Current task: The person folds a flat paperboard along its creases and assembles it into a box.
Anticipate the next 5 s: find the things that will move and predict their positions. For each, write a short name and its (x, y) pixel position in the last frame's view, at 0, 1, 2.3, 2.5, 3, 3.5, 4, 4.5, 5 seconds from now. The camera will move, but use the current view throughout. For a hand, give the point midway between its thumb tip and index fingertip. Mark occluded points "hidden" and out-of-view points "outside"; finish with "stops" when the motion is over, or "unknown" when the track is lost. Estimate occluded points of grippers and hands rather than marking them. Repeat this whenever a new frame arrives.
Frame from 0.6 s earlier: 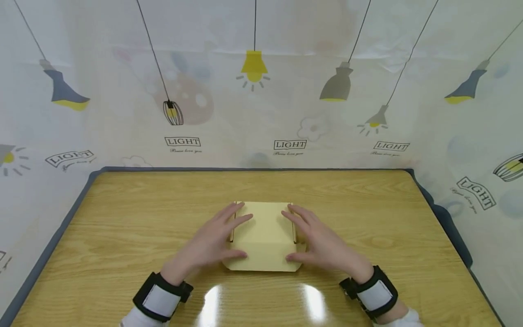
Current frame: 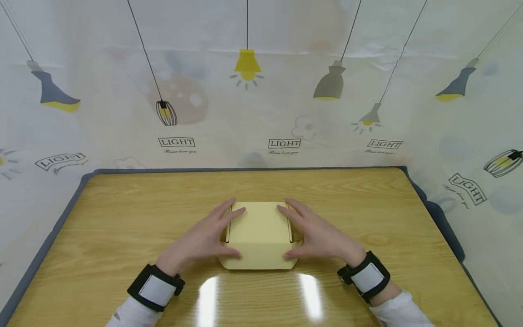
yellow cardboard box: (259, 235) (259, 227) (259, 225) (259, 225) (259, 225) (258, 225) (258, 225) (259, 233) (257, 236)
left hand: (246, 228) (245, 227) (241, 230) (241, 230) (240, 229) (239, 227) (237, 227) (236, 230) (234, 227)

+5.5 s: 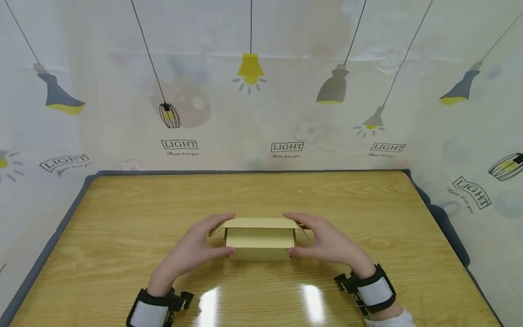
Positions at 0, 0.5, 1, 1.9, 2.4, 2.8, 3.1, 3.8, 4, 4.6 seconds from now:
left hand: (238, 228) (229, 222) (224, 219) (228, 214) (228, 214) (228, 212) (227, 213) (234, 219) (237, 227) (237, 231)
right hand: (285, 229) (296, 224) (300, 222) (292, 222) (290, 224) (289, 225) (288, 226) (287, 222) (283, 226) (281, 231)

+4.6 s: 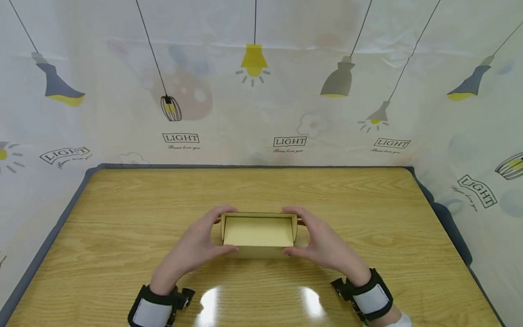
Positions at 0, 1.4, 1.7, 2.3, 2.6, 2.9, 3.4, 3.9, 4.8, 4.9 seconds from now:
left hand: (239, 227) (241, 230) (241, 232) (242, 234) stops
right hand: (283, 227) (283, 230) (283, 232) (285, 235) (284, 235) (284, 235) (284, 235) (286, 235) (285, 239) (285, 240)

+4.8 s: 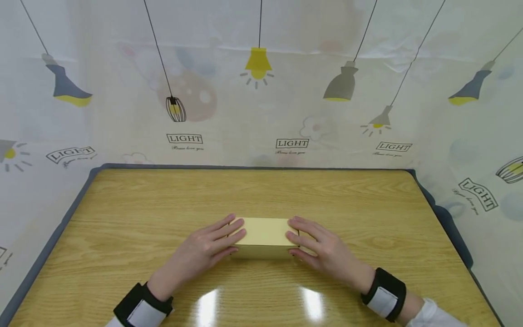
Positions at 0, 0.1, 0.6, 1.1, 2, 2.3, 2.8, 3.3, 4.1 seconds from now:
yellow cardboard box: (264, 238) (264, 238) (264, 238) (263, 237) (266, 227) (267, 226) (266, 225) (266, 223) (264, 215)
left hand: (243, 238) (242, 238) (243, 239) (249, 227) (250, 222) (253, 223) (254, 224) (255, 225) (255, 220)
right hand: (287, 240) (287, 240) (284, 237) (281, 228) (284, 224) (284, 224) (283, 225) (281, 225) (278, 219)

